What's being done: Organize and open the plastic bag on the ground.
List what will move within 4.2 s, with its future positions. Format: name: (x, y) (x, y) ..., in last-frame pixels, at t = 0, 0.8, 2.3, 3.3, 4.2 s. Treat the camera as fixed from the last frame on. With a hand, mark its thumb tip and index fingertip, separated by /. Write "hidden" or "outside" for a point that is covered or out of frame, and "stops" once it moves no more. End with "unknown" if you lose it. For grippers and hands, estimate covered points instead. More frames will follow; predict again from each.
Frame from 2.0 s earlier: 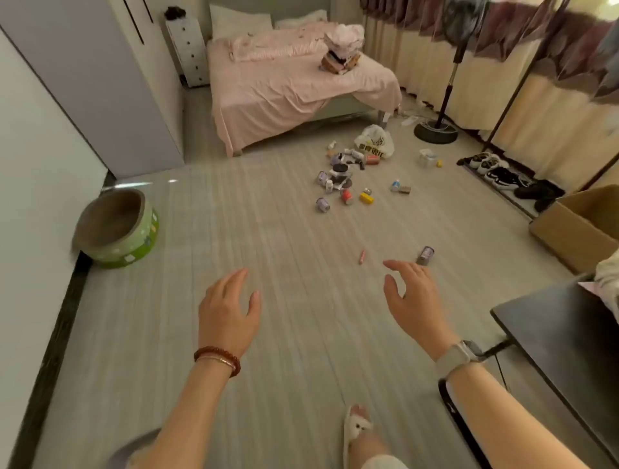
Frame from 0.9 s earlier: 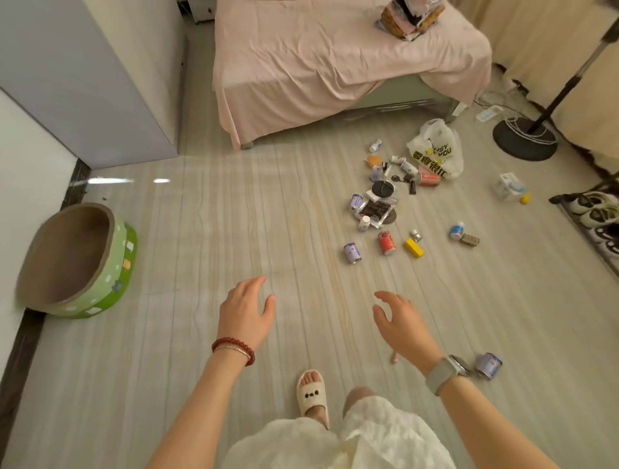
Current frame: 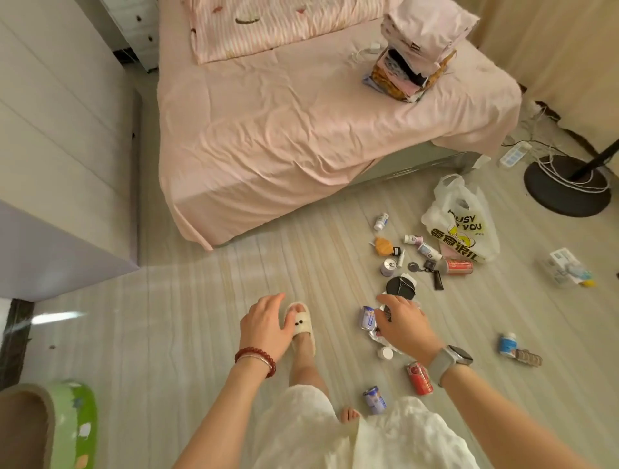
white printed plastic bag: (461, 222) (461, 222) (461, 222) (572, 205) (558, 240)
left hand: (290, 307)/(283, 290) (394, 104)/(395, 103) (493, 197)/(511, 192) outside outside
right hand: (378, 308)/(377, 295) (434, 147)/(439, 152) (472, 209)/(471, 215) (585, 194)/(602, 209) (568, 251)/(568, 253)

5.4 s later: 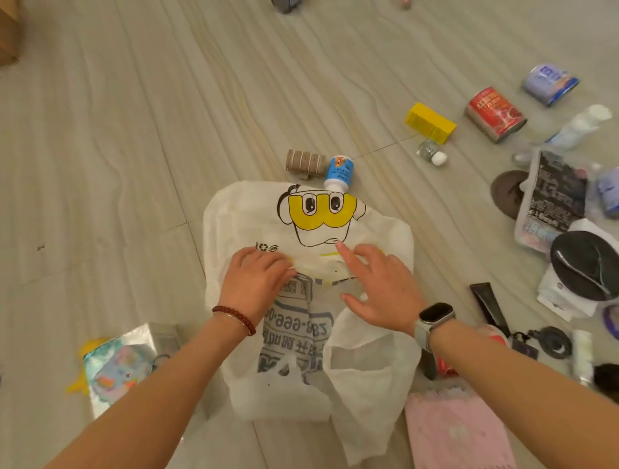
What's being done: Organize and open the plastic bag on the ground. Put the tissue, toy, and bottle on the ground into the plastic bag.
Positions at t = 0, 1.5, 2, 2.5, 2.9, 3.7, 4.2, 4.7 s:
white printed plastic bag: (311, 305) (305, 364) (301, 369) (313, 386) (308, 393) (310, 348) (309, 326) (309, 326)
white and teal tissue pack: (133, 372) (133, 372) (133, 372) (133, 372) (133, 372) (133, 372) (133, 372) (136, 393)
blue pony keychain toy: (123, 370) (123, 370) (123, 370) (123, 370) (123, 370) (123, 370) (123, 370) (175, 334)
left hand: (298, 262)/(287, 271) (264, 289)/(262, 294) (276, 309)/(268, 289) (260, 303)/(269, 317) (268, 304)/(259, 314) (289, 312)/(282, 277) (79, 372)/(44, 355) (130, 394)/(85, 380)
right hand: (344, 291)/(341, 242) (367, 293)/(356, 270) (372, 299)/(359, 290) (356, 311)/(363, 300) (371, 293)/(373, 288) (337, 301)/(330, 272) (197, 351)/(183, 317) (155, 358)/(137, 319)

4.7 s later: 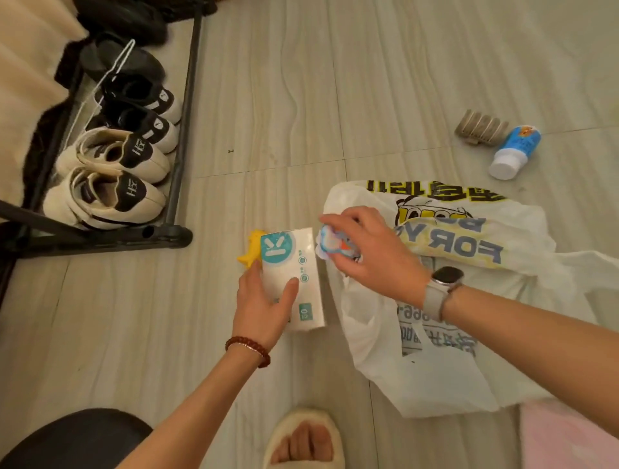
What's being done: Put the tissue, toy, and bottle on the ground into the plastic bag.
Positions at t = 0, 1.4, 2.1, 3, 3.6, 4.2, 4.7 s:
white and teal tissue pack: (292, 278) (444, 246) (424, 246) stops
blue pony keychain toy: (337, 243) (499, 256) stops
yellow rubber toy: (252, 249) (252, 249) (252, 249) (441, 155) (470, 176) (488, 200) (457, 256)
blue bottle with white cap: (515, 152) (515, 152) (515, 152) (515, 152) (516, 145) (546, 251) (508, 266)
left hand: (296, 274)/(262, 253) (438, 284)/(450, 220) (384, 224)/(386, 202) (437, 170)/(427, 116) (460, 193)/(465, 153) (485, 212)/(478, 175) (451, 277)/(454, 241)
right hand: (330, 252)/(322, 216) (529, 275)/(533, 235) (468, 251)/(457, 225) (513, 190)/(516, 168) (494, 154)/(515, 161) (562, 263)/(575, 241) (531, 297)/(528, 274)

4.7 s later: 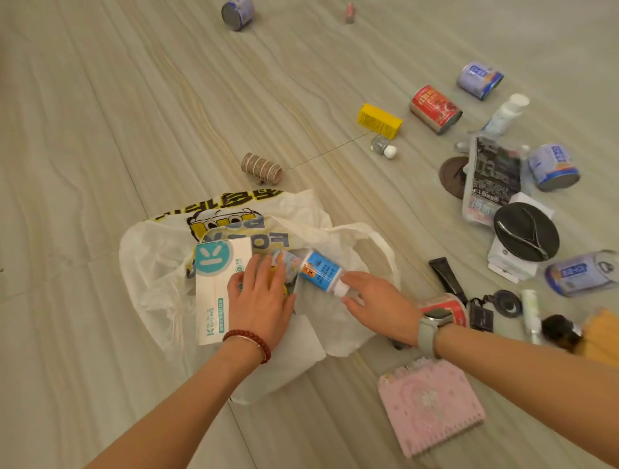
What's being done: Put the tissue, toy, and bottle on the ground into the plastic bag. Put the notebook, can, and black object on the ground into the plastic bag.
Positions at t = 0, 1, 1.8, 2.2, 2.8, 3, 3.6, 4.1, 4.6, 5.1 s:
white printed plastic bag: (251, 290) (251, 290) (251, 290) (251, 290) (254, 286) (255, 282) (256, 275) (253, 278) (251, 269) (251, 269)
blue bottle with white cap: (325, 274) (325, 259) stops
pink spiral notebook: (430, 404) (436, 419) (276, 287) (248, 262) (242, 262) (247, 258) (261, 237) stops
red can: (443, 311) (445, 343) (366, 240) (304, 274) (313, 283) stops
black squeeze tube: (448, 278) (448, 278) (448, 278) (448, 278) (448, 278) (448, 278) (448, 278) (448, 278) (448, 278) (443, 293)
black gadget with ring: (493, 309) (493, 309) (493, 309) (493, 309) (493, 309) (493, 309) (493, 309) (493, 309) (493, 309) (466, 314)
left hand: (286, 304)/(275, 272) (419, 418)/(398, 366) (255, 265)/(245, 264) (229, 276)/(214, 258) (203, 255)/(203, 239) (209, 242)/(214, 230) (209, 231)/(209, 226) (242, 239)/(233, 222) (443, 280)/(457, 248) (430, 291)/(440, 279)
right hand: (342, 295)/(337, 275) (449, 366)/(449, 315) (358, 247)/(369, 228) (297, 297)/(321, 269) (291, 218)/(296, 221) (292, 193)/(297, 202) (294, 172)/(291, 176) (298, 244)/(288, 216) (505, 294)/(497, 271) (469, 314)/(471, 293)

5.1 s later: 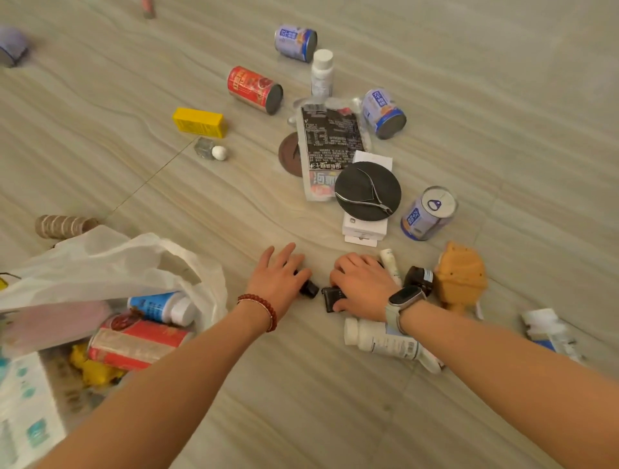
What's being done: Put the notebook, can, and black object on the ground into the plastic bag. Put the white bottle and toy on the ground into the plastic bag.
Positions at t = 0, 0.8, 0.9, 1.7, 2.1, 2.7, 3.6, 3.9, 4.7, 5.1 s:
black squeeze tube: (306, 286) (74, 336) (52, 334) hidden hidden hidden hidden hidden hidden hidden
black gadget with ring: (334, 298) (122, 316) (97, 304) (128, 304) (128, 304) (128, 304) hidden hidden hidden hidden
large white bottle with pale blue label: (382, 338) (382, 338) (382, 338) (382, 338) (388, 338) (270, 343) (72, 304) (79, 306) stops
small white tube: (390, 264) (390, 264) (390, 264) (386, 262) (385, 261) (339, 261) (121, 302) stops
small black jar: (419, 280) (419, 280) (419, 280) (419, 280) (419, 280) (419, 280) (419, 280) (419, 280) (417, 285) (313, 314)
orange and pink ice-cream toy: (460, 277) (460, 277) (460, 277) (460, 277) (460, 277) (460, 277) (460, 277) (460, 277) (448, 276) (407, 264)
left hand: (291, 290)/(301, 272) (60, 356)/(57, 326) (36, 347)/(28, 322) (253, 341)/(256, 308) (374, 342)/(374, 292) (268, 371)/(253, 319) (65, 343)/(43, 316) (204, 340)/(200, 302) (425, 295)/(421, 264) (327, 321)/(330, 274)
right hand: (330, 300)/(332, 275) (107, 318)/(91, 299) (80, 310)/(67, 294) (360, 271)/(350, 252) (378, 268)/(390, 251) (332, 266)/(322, 240) (144, 330)/(122, 316) (304, 290)/(284, 275) (439, 264)/(456, 249) (395, 249)/(403, 231)

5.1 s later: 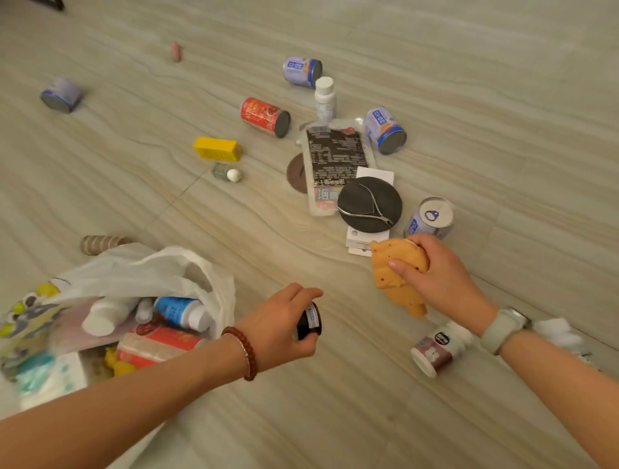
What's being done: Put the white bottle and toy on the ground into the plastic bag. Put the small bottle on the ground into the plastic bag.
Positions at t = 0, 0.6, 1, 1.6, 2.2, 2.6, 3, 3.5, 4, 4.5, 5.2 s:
white printed plastic bag: (111, 334) (111, 334) (111, 334) (111, 334) (111, 334) (111, 334) (111, 334) (111, 334) (111, 334) (111, 334) (107, 371)
small black jar: (309, 321) (85, 381) (102, 356) (82, 366) stops
orange and pink ice-cream toy: (399, 274) (131, 325) (118, 321) (123, 311) (132, 309) stops
small white bottle with pink label: (441, 348) (441, 348) (441, 348) (441, 348) (441, 348) (448, 339) (399, 326) (143, 342) (53, 342) (56, 322) (46, 326)
small white bottle with blue cartoon label: (564, 338) (564, 338) (564, 338) (564, 338) (564, 338) (549, 336) (461, 317) (233, 331) (55, 331) (67, 312) (71, 310)
left hand: (321, 327)/(325, 283) (97, 392)/(86, 362) (108, 392)/(89, 360) (86, 375)/(67, 350) (302, 346)/(304, 307) (472, 366)/(456, 304) (407, 344)/(406, 295) (140, 359)/(124, 315) (39, 356)/(16, 331) (38, 329)/(12, 313) (27, 330)/(6, 320)
right hand: (386, 259)/(395, 241) (124, 322)/(130, 303) (128, 338)/(124, 320) (154, 342)/(131, 333) (445, 295)/(439, 277) (532, 343)/(562, 313) (444, 318)/(465, 282) (216, 335)/(218, 303) (53, 345)/(58, 305) (77, 327)/(57, 290) (78, 279)/(91, 283)

